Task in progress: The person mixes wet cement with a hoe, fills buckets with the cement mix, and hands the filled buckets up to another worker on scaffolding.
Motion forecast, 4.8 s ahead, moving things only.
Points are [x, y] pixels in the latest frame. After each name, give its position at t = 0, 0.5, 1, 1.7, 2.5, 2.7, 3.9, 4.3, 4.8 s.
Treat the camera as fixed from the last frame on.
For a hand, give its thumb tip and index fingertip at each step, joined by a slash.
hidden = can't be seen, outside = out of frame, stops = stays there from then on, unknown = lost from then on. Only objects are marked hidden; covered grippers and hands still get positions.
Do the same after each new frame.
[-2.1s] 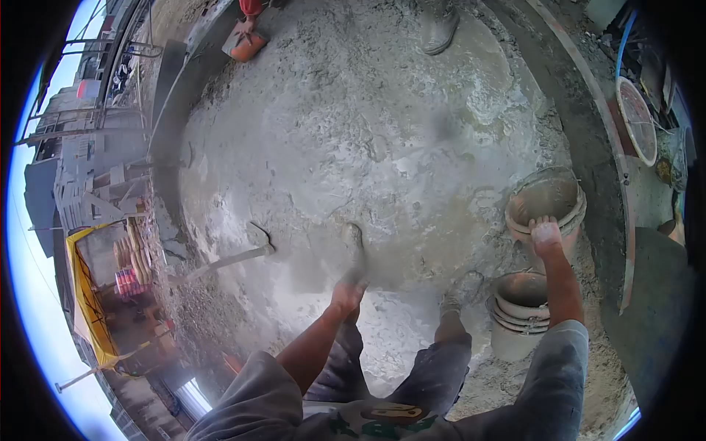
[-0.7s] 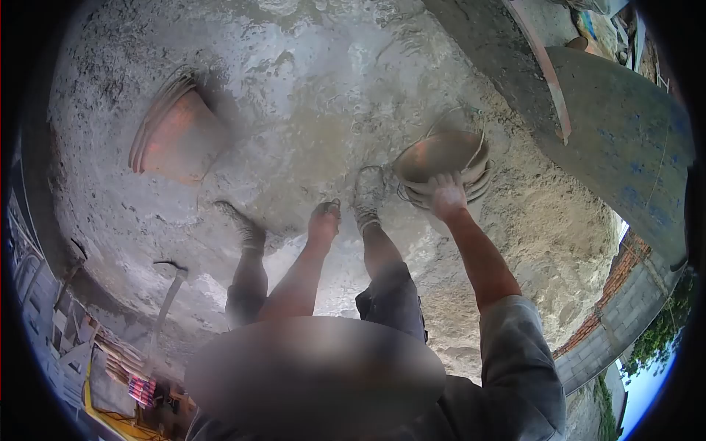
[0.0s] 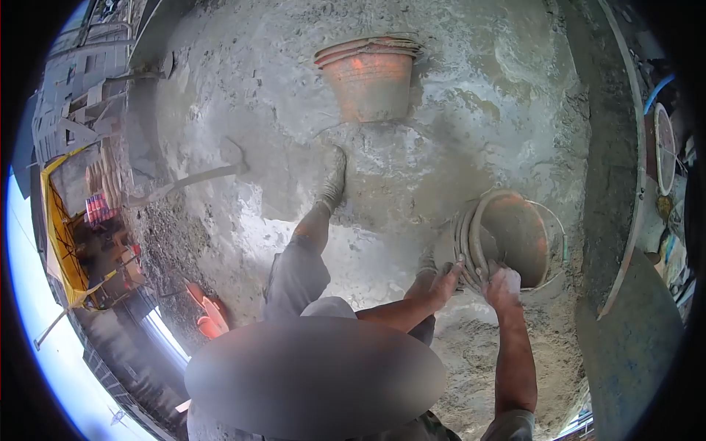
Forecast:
cement-coated orange bucket: [496, 240] [286, 147] [268, 111] [282, 122] stops
left hand: [459, 266]/[457, 264] [218, 189]/[237, 186] [223, 149]/[228, 152] [191, 192]/[196, 191] [143, 233]/[147, 230] [125, 251]/[129, 250] [104, 150]/[107, 149] [91, 108]/[95, 107] [107, 119]/[111, 120]
right hand: [483, 274]/[490, 267] [221, 185]/[228, 173] [248, 78]/[259, 67] [224, 184]/[248, 171] [189, 238]/[198, 241] [153, 179]/[166, 181] [150, 200]/[157, 206] [115, 140]/[120, 139] [110, 108]/[114, 111]

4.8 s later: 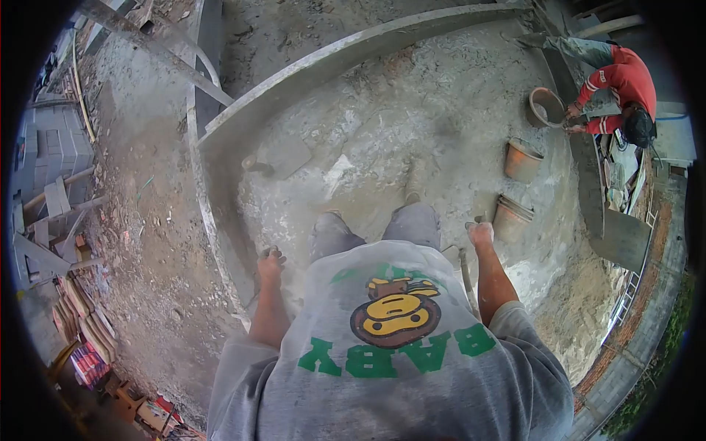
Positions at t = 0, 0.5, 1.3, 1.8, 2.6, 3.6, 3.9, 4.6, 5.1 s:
cement-coated orange bucket with wire handle: [522, 162] [522, 162] [522, 162] [522, 162] [522, 162] [522, 162] [522, 162] [522, 161] [489, 148]
left hand: [275, 248]/[274, 248] [349, 126]/[344, 131] [389, 70]/[382, 73] outside [436, 10]/[431, 13] [501, 47]/[492, 45] [536, 77]/[528, 74] [520, 82]/[515, 81] [516, 112]/[520, 108]
right hand: [470, 225]/[474, 228] [511, 198]/[511, 198] [532, 195]/[530, 199] [519, 92]/[517, 97] [481, 150]/[475, 156] [461, 194]/[458, 197] [501, 210]/[497, 213] [524, 156]/[522, 172] [488, 157]/[484, 160]

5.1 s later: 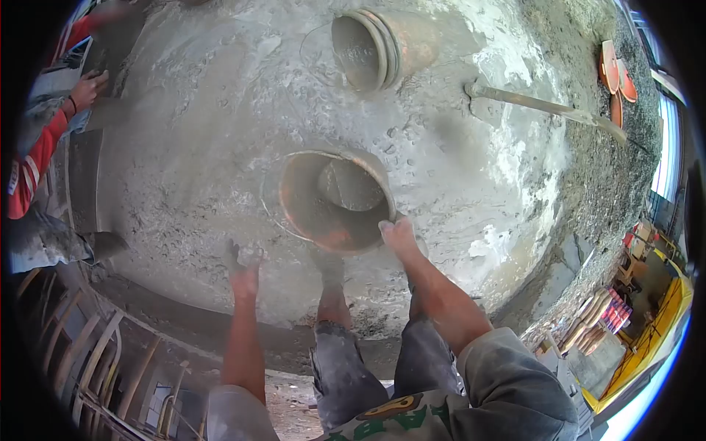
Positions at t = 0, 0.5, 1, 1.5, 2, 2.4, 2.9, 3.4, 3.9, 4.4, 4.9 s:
cement-coated orange bucket with wire handle: [336, 200] [408, 247] [407, 234] [525, 224] [476, 193] [357, 223] [242, 263] [195, 298] [216, 303] [250, 293] hidden
cement-coated orange bucket: [384, 49] [384, 49] [384, 49] [384, 49] [384, 49] [384, 49] [384, 49] [384, 49] [384, 49] [384, 49] [394, 69]
left hand: [259, 254]/[232, 241] [374, 224]/[369, 227] [437, 274]/[424, 271] [512, 256]/[507, 250] [421, 218]/[418, 220] [311, 262]/[312, 260] [198, 293]/[203, 300] [166, 316]/[159, 317] [206, 318]/[190, 313] [354, 175]/[333, 168] [396, 88]/[380, 79]
right hand: [383, 225]/[388, 220] [426, 280]/[426, 279] [424, 255]/[423, 250] [545, 237]/[537, 238] [503, 188]/[504, 189] [388, 210]/[400, 203] [263, 256]/[280, 250] [316, 290]/[322, 279] [387, 280]/[392, 275] [448, 265]/[447, 263] [462, 287]/[463, 287]

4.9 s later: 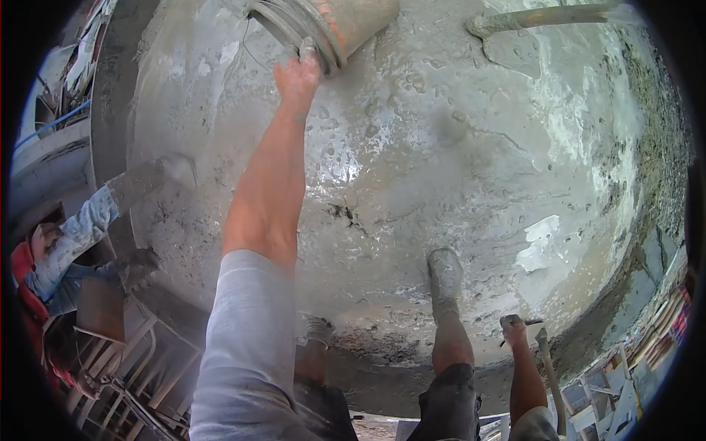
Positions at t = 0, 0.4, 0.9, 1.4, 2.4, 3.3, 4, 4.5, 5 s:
cement-coated bucket with wire handle: hidden [259, 137] [209, 197] [237, 278] [367, 302] [392, 286] [210, 288] [180, 303] [189, 295]
cement-coated orange bucket: [336, 28] [332, 101] [321, 97] [339, 111] stops
left hand: [312, 45]/[299, 45] [309, 169]/[304, 160] [199, 230]/[204, 222] [237, 308]/[235, 300] [374, 348]/[371, 328] [342, 311]/[344, 305] [202, 314]/[209, 317] [162, 325]/[164, 324] [175, 331]/[162, 325]
right hand: [503, 320]/[506, 319] [291, 147]/[330, 98] [292, 95]/[291, 64] [277, 267]/[297, 243] [423, 270]/[418, 265] [424, 291]/[447, 272] [228, 281]/[239, 270] [195, 273]/[213, 265] [285, 215]/[303, 200]

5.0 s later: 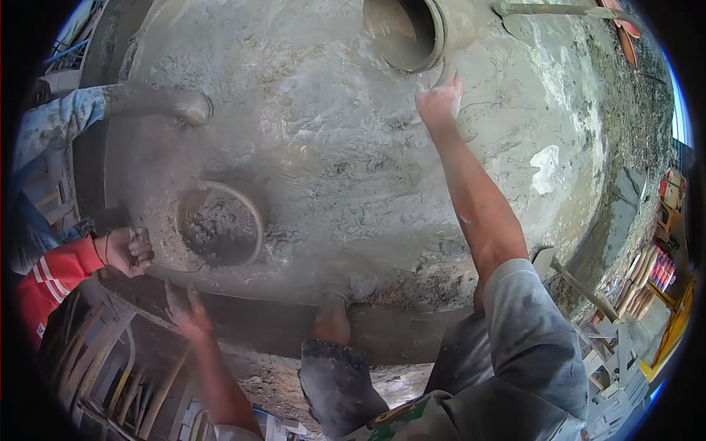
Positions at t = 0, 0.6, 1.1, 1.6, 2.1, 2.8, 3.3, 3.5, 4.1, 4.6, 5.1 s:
cement-coated bucket with wire handle: [403, 31] [444, 158] [448, 172] [373, 175] [228, 215] outside outside outside [250, 122] [179, 237] [243, 138]
cement-coated orange bucket: [425, 31] [452, 160] [444, 171] [415, 174] [344, 182] [539, 58] stops
left hand: [190, 289]/[168, 282] [389, 158]/[350, 156] [447, 173]/[439, 188] [389, 208]/[385, 199] [196, 256]/[201, 273] outside outside [350, 27]/[361, 33] [223, 215]/[229, 214] [151, 262]/[153, 273] [392, 42]/[369, 44]
right hand: [421, 79]/[448, 64] [492, 157]/[491, 157] [496, 182]/[488, 185] [406, 213]/[411, 195] [364, 179]/[379, 164] outside outside outside [271, 89]/[283, 93] [237, 189]/[247, 180] [581, 128]/[582, 139]

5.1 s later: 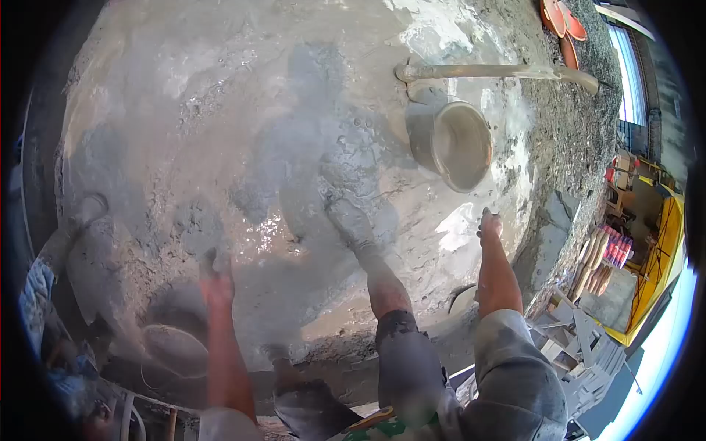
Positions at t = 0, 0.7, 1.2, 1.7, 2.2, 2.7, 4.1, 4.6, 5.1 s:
cement-coated orange bucket: [450, 143] [395, 130] [266, 68] [140, 204] [153, 328] [172, 376] hidden hidden hidden
left hand: [248, 238]/[232, 231] [382, 170]/[371, 148] [252, 105]/[253, 107] [165, 268]/[165, 259] [180, 368]/[182, 363] [166, 419]/[178, 422] outside [389, 430]/[390, 424] [361, 439]/[361, 434]
right hand: [485, 209]/[488, 217] [450, 142]/[436, 146] [314, 32]/[330, 49] [146, 189]/[164, 159] [149, 319]/[148, 299] [179, 342]/[178, 325] [245, 288]/[261, 265] [477, 354]/[496, 325] [539, 310]/[538, 286]

